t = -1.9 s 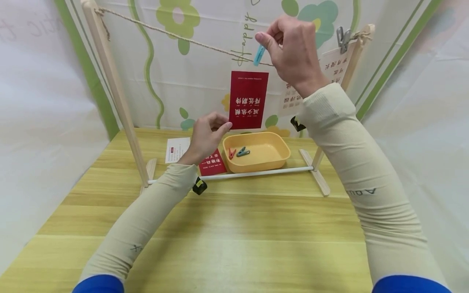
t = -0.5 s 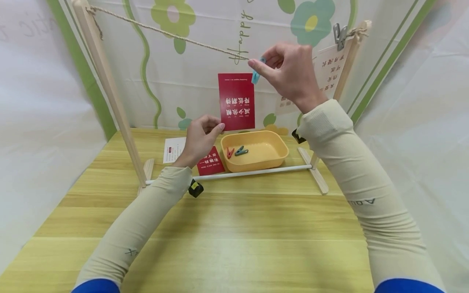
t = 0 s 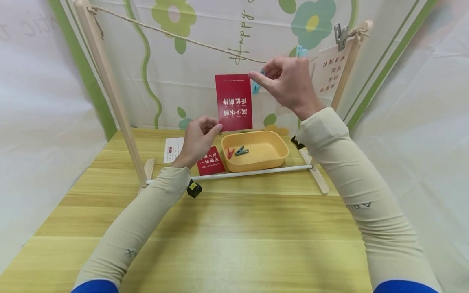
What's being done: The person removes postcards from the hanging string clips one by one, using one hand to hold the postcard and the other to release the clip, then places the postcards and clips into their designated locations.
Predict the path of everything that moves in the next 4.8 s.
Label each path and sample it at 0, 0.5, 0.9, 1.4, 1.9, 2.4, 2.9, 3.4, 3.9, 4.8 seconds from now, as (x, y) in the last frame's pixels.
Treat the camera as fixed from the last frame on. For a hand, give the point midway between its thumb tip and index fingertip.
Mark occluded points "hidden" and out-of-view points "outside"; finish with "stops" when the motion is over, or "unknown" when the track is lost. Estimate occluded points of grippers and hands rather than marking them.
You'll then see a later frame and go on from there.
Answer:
red postcard with white text: (234, 103) (229, 105) (225, 110) (221, 117) (216, 122) (213, 128) (207, 138) (201, 147) (196, 154) (189, 194)
light blue clothespin: (258, 85) (256, 92) (256, 100) (255, 111) (254, 121) (254, 129) (253, 138) (252, 143) (250, 148) (250, 151)
left hand: (221, 125) (217, 126) (213, 129) (207, 135) (202, 140) (198, 146) (192, 155) (186, 163) (175, 166) (170, 181)
right hand: (256, 73) (255, 82) (255, 91) (254, 103) (254, 114) (252, 124) (251, 132) (249, 138) (247, 143) (246, 145)

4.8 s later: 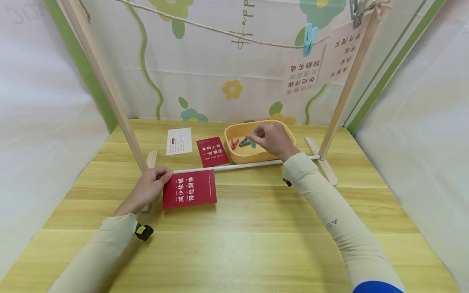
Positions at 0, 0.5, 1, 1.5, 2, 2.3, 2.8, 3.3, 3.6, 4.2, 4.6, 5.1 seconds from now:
left hand: (171, 175) (169, 179) (167, 177) (166, 176) (169, 169) (178, 164) (189, 155) (202, 146) (208, 142) (219, 136) (227, 130) (240, 122)
right hand: (250, 137) (251, 142) (250, 145) (251, 141) (253, 138) (255, 136) (259, 135) (265, 132) (268, 132) (281, 125) (297, 115) (306, 96)

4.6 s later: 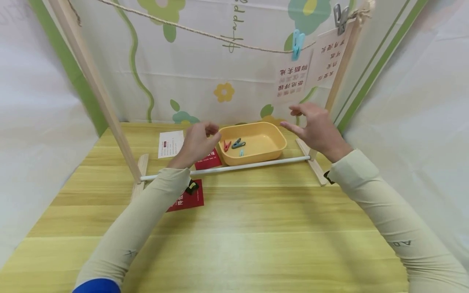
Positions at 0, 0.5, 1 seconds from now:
left hand: (219, 132) (232, 124) (245, 118)
right hand: (287, 117) (296, 99) (306, 67)

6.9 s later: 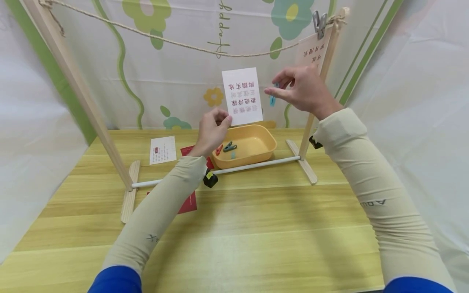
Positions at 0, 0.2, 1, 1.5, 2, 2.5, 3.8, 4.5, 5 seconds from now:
white postcard with red and grey text: (243, 96) (241, 98) (238, 103) (234, 109) (231, 114) (230, 119) (230, 136) (229, 150) (231, 161)
light blue clothespin: (273, 96) (273, 99) (272, 107) (270, 111) (267, 114) (266, 117) (266, 125) (264, 131) (262, 135)
left hand: (230, 118) (229, 119) (225, 124) (222, 129) (218, 132) (214, 135) (207, 142) (206, 152) (208, 159)
right hand: (271, 88) (271, 92) (270, 99) (267, 104) (265, 107) (264, 110) (264, 120) (260, 126) (258, 130)

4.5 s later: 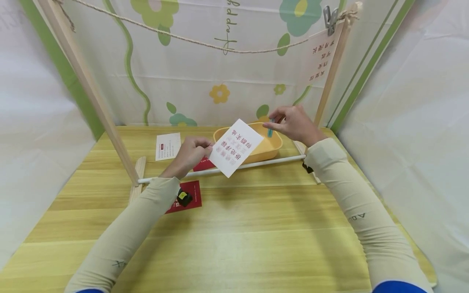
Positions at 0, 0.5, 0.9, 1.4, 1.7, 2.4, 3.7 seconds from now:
white postcard with red and grey text: (235, 148) (237, 159) (239, 169) (237, 178) (236, 183) (233, 189) (230, 191)
light blue clothespin: (270, 129) (268, 133) (267, 136) (265, 139) (264, 141) (260, 143) (255, 145)
left hand: (212, 150) (214, 157) (216, 164) (217, 170) (216, 173) (216, 179) (215, 181)
right hand: (267, 123) (265, 128) (263, 131) (262, 133) (260, 134) (256, 137) (251, 141)

